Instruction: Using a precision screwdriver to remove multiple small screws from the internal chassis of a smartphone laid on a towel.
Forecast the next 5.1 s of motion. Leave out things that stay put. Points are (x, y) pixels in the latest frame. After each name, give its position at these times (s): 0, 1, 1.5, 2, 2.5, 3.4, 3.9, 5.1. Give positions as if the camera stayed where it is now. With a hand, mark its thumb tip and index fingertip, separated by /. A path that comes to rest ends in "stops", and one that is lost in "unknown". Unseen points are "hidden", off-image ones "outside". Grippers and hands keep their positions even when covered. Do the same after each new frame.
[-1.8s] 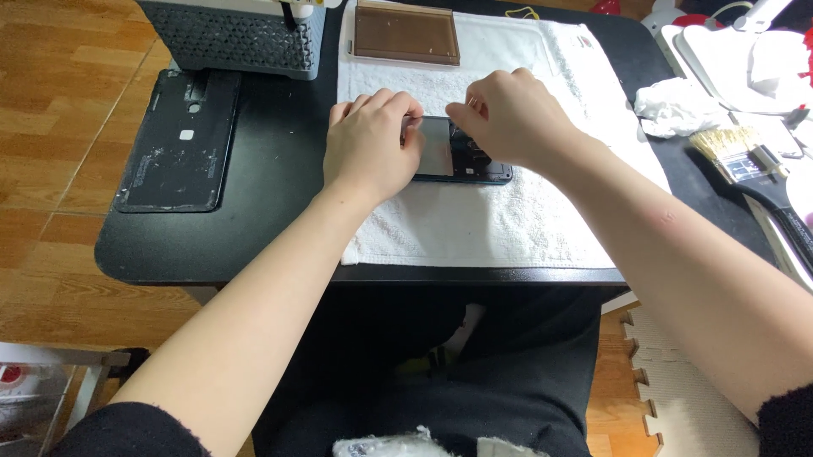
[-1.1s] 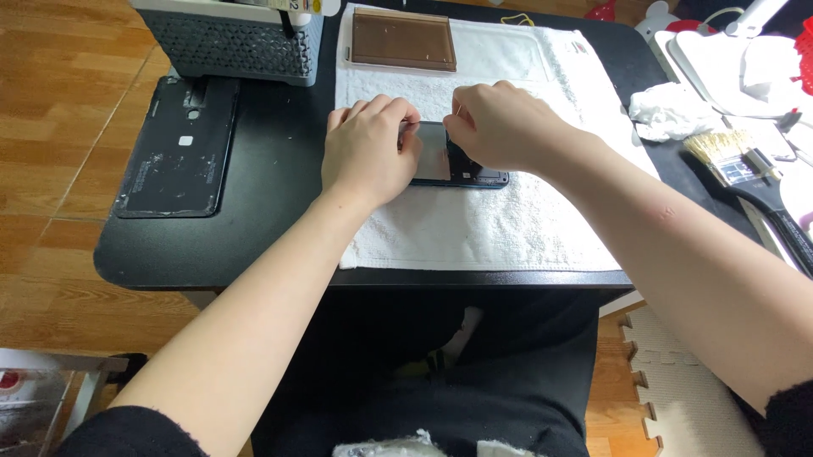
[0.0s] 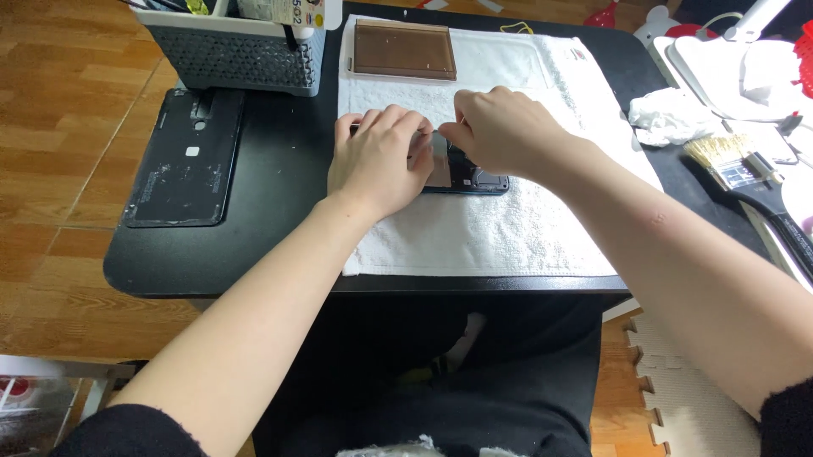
left hand: (427, 146)/(425, 143) (443, 161)/(442, 136) (443, 167)/(447, 155) stops
right hand: (444, 126)/(472, 131) (461, 125)/(442, 111) (456, 118)/(436, 107) (452, 122)/(429, 119) (466, 132)/(427, 116) (457, 125)/(425, 116) (453, 124)/(421, 107) (460, 139)/(425, 100)

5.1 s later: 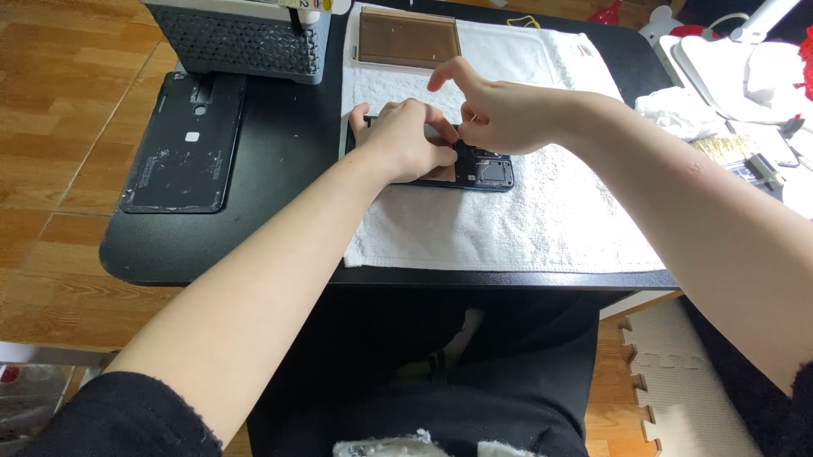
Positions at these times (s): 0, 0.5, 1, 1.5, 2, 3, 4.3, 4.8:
small metal precision screwdriver: (465, 128) (468, 143) (481, 112) (464, 117) (465, 105) (461, 121) (477, 125) (513, 126)
left hand: (450, 154)/(454, 149) (446, 157)/(458, 159) (452, 154)/(444, 129) (450, 151)/(443, 130) (459, 162)/(447, 139) (458, 161)/(455, 144) (457, 144)/(458, 145) (440, 133)/(453, 140)
right hand: (467, 131)/(432, 91) (467, 113)/(441, 90) (466, 107)/(468, 113) (462, 96)/(459, 121) (462, 102)/(465, 126) (469, 119)/(463, 129) (482, 121)/(464, 113) (507, 128)/(497, 108)

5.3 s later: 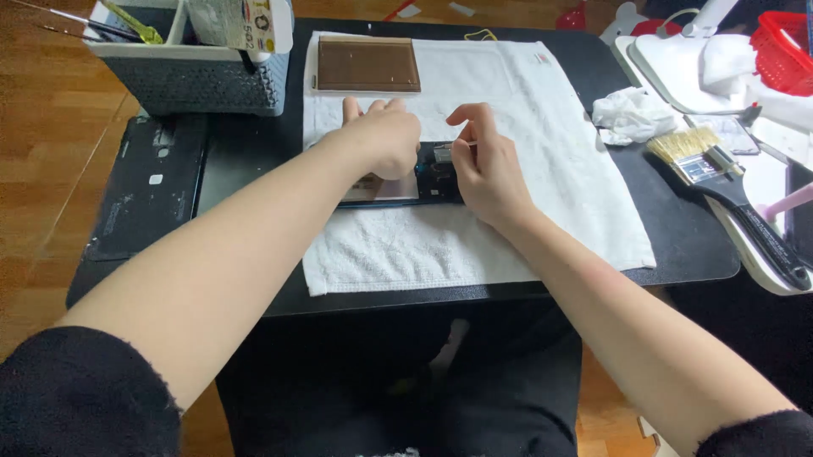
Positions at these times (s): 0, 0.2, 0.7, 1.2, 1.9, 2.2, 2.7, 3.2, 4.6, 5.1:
small metal precision screwdriver: (467, 143) (465, 147) (469, 150) (465, 151) (466, 151) (475, 135) (435, 168) hidden hidden hidden
left hand: (393, 156)/(408, 152) (389, 96)/(390, 83) (388, 86)/(384, 62) (367, 76)/(381, 62) (385, 67)/(405, 56) (387, 91)/(413, 83) (389, 165)/(398, 166) (387, 166)/(397, 168) (411, 184)/(418, 175) (410, 186)/(418, 200)
right hand: (465, 146)/(452, 120) (461, 147)/(451, 128) (464, 152)/(452, 132) (460, 153)/(449, 135) (455, 152)/(449, 131) (462, 140)/(460, 136) (422, 160)/(435, 177) (414, 165)/(456, 190) (414, 176)/(432, 175) (398, 166)/(419, 174)

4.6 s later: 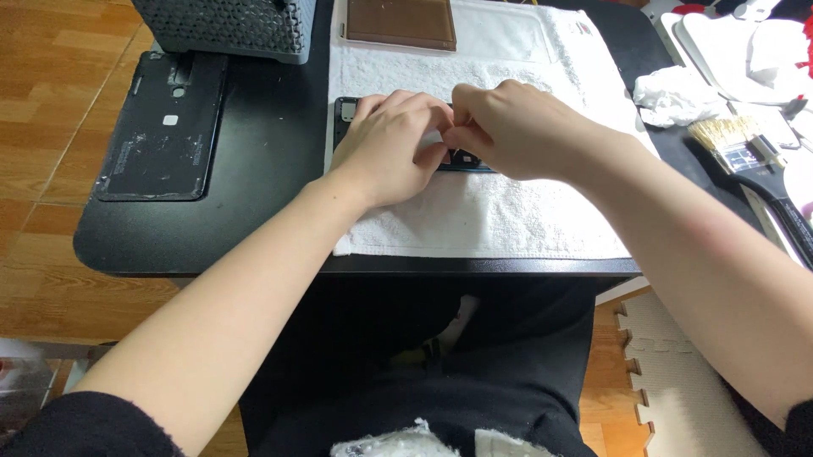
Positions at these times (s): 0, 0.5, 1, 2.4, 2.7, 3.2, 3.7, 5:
left hand: (444, 145)/(452, 137) (444, 147)/(450, 163) (440, 147)/(450, 163) (437, 144)/(449, 143) (438, 149)/(447, 148) (447, 157)/(451, 146) (442, 159)/(450, 159) (452, 159)/(459, 151)
right hand: (449, 135)/(467, 137) (437, 121)/(455, 134) (464, 136)/(448, 119) (457, 126)/(449, 118) (456, 130)/(447, 122) (459, 127)/(450, 134) (454, 125)/(462, 148) (471, 141)/(455, 138)

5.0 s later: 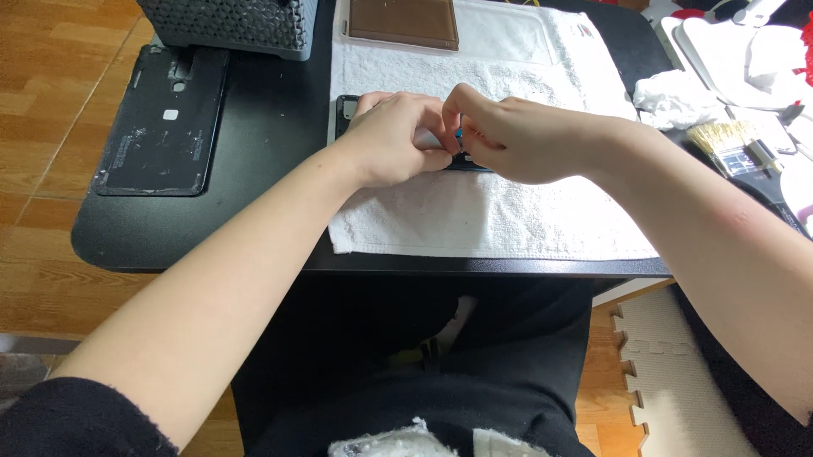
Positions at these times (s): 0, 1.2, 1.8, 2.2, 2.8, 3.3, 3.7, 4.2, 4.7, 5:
small metal precision screwdriver: (462, 150) hidden hidden hidden (488, 122) (546, 140) stops
silver cylindrical magnet: (765, 155) (765, 155) (765, 155) (765, 155) (765, 155) (765, 155) (764, 151) (683, 147) (464, 138) (466, 148)
left hand: (453, 159)/(461, 151) (452, 157)/(456, 151) (453, 156)/(457, 144) (454, 156)/(461, 139) (447, 155)/(451, 146) (451, 146)/(453, 112) (458, 148)/(448, 114) (456, 147)/(447, 113) (414, 128)/(447, 106) (419, 127)/(446, 105)
right hand: (473, 142)/(457, 138) (476, 145)/(460, 136) (469, 143)/(454, 132) (478, 147)/(458, 133) (495, 124)/(484, 118) (616, 112)/(624, 101) (753, 153)/(771, 155) outside/(802, 140) (467, 146)/(463, 133) (468, 151)/(467, 140)

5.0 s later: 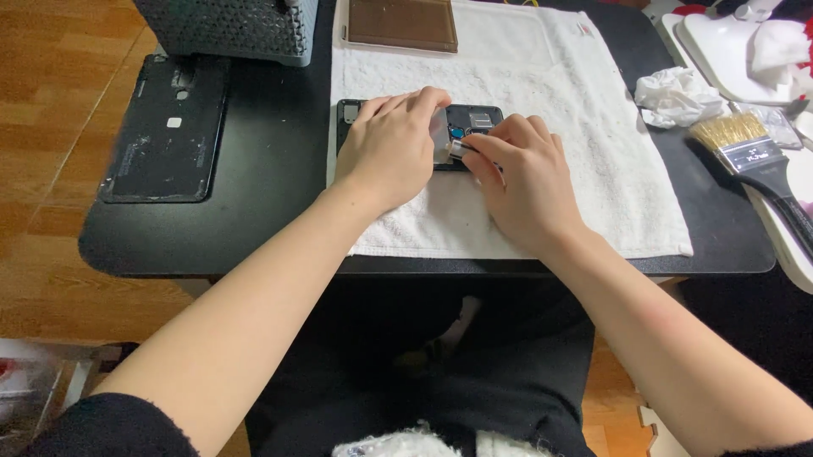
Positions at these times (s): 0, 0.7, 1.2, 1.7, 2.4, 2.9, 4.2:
silver cylindrical magnet: (462, 150) (453, 149) (458, 149) (480, 131) (546, 95) (745, 155) (767, 150)
left hand: (419, 130)/(446, 107) (423, 129)/(448, 111) (427, 130)/(450, 117) (445, 151)/(450, 136) (463, 110)/(462, 118) (424, 36)/(430, 43) (402, 65)/(425, 49)
right hand: (467, 153)/(467, 142) (463, 160)/(454, 132) (465, 156)/(464, 142) (492, 129)/(483, 131) (549, 103)/(537, 100) (750, 159)/(754, 156) (559, 138)/(540, 114)

